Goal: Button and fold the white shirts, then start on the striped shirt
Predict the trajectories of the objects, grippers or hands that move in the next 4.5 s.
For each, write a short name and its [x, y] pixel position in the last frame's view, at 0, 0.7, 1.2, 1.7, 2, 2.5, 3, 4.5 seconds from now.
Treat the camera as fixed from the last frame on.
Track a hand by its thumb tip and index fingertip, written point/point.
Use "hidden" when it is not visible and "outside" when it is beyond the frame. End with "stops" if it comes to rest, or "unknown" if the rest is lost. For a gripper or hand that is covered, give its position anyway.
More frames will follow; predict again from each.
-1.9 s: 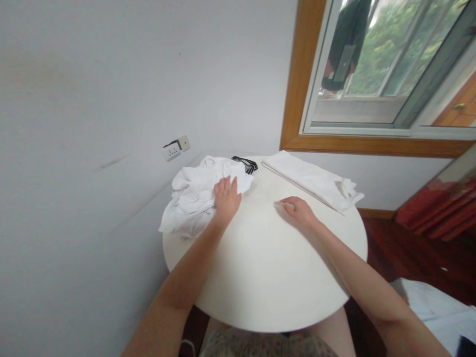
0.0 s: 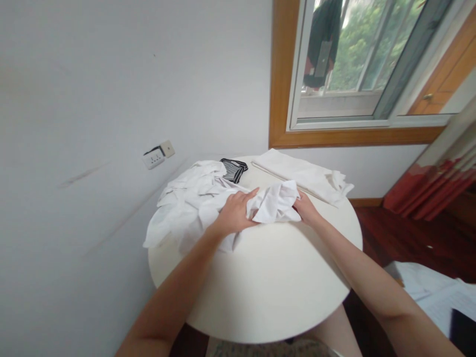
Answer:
white button-up shirt: [254, 206] [254, 213] [256, 226] [274, 253] [271, 254] [270, 253] [267, 243] [265, 254]
left hand: [259, 219]/[258, 191] [257, 203]/[260, 198] [262, 204]/[259, 191] [267, 203]/[269, 208] [254, 199]/[248, 190] [239, 195]/[237, 188] [255, 209]/[251, 197] [247, 199]/[252, 191]
right hand: [284, 199]/[282, 193] [274, 225]/[267, 200] [269, 218]/[268, 203] [289, 210]/[275, 194] [287, 204]/[279, 194] [302, 187]/[294, 178] [272, 203]/[275, 199] [265, 198]/[263, 198]

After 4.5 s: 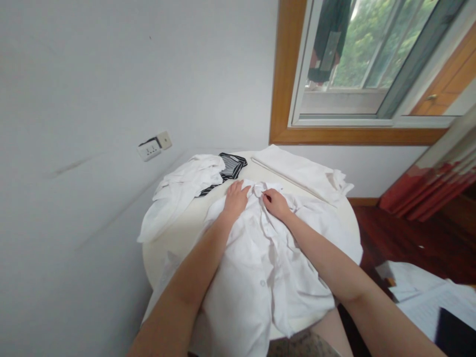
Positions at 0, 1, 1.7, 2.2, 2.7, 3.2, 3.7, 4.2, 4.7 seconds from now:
left hand: [245, 196]/[250, 188] [247, 174]/[248, 172] [257, 193]/[259, 186] [251, 203]/[252, 194] [256, 204]/[254, 201] [249, 205]/[247, 204] [254, 207]/[254, 205] [251, 205]/[251, 207] [254, 191]/[254, 193]
right hand: [264, 196]/[261, 196] [259, 202]/[257, 199] [261, 198]/[260, 205] [263, 201]/[259, 203] [268, 199]/[265, 200] [269, 204]/[266, 203] [271, 202]/[268, 205] [272, 196]/[268, 200] [267, 207]/[262, 203]

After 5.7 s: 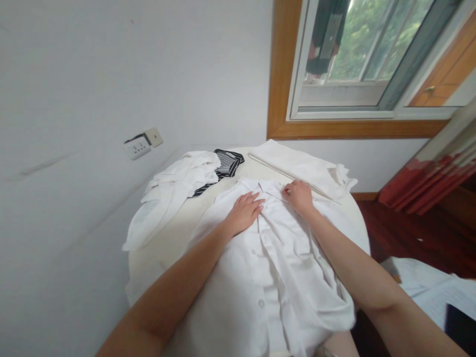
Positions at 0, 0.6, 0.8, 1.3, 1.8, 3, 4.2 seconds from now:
white button-up shirt: [260, 259] [261, 259] [261, 258] [260, 256] [260, 256] [261, 273] [263, 270]
left hand: [261, 208]/[265, 201] [261, 208]/[266, 195] [252, 198]/[257, 190] [249, 202]/[246, 192] [247, 200]/[240, 191] [268, 219]/[262, 204] [256, 198]/[256, 195]
right hand: [283, 191]/[285, 192] [299, 182]/[293, 175] [285, 187]/[278, 182] [260, 219]/[259, 204] [262, 224]/[261, 207] [274, 242]/[273, 220] [268, 205]/[261, 199]

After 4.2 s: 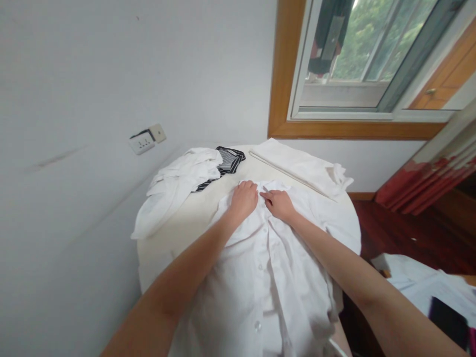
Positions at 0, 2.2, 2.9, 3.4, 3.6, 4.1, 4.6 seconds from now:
left hand: [256, 194]/[256, 191] [258, 194]/[260, 186] [257, 199]/[258, 190] [221, 197]/[216, 204] [230, 201]/[226, 204] [216, 183]/[216, 186] [214, 189]/[208, 193]

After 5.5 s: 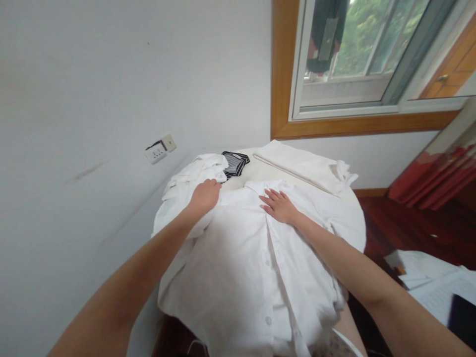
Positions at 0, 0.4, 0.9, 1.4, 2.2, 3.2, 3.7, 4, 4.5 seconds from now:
left hand: [218, 192]/[220, 190] [242, 208]/[241, 197] [239, 205]/[241, 195] [253, 191]/[261, 183] [271, 179]/[268, 181] [271, 178]/[268, 178] [267, 185]/[268, 180] [268, 215]/[271, 204] [269, 215]/[271, 203]

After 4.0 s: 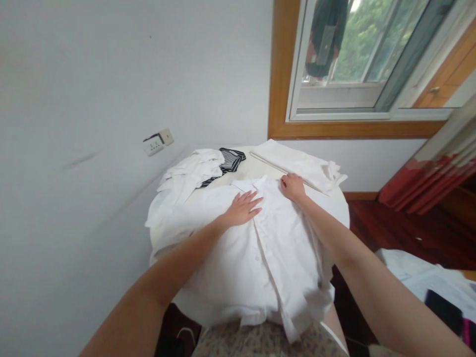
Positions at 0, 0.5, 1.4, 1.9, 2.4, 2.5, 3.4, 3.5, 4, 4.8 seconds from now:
left hand: [259, 209]/[263, 199] [260, 209]/[263, 198] [242, 198]/[247, 188] [240, 188]/[244, 186] [247, 193]/[249, 185] [250, 195]/[250, 187] [253, 198]/[254, 189] [253, 197]/[254, 188] [253, 194]/[254, 185] [243, 192]/[247, 183]
right hand: [283, 181]/[282, 181] [282, 213]/[282, 200] [281, 206]/[285, 193] [257, 197]/[257, 187] [261, 196]/[257, 188] [258, 197]/[257, 189] [264, 193]/[271, 184] [262, 194]/[271, 185] [257, 201]/[258, 191] [250, 191]/[255, 186]

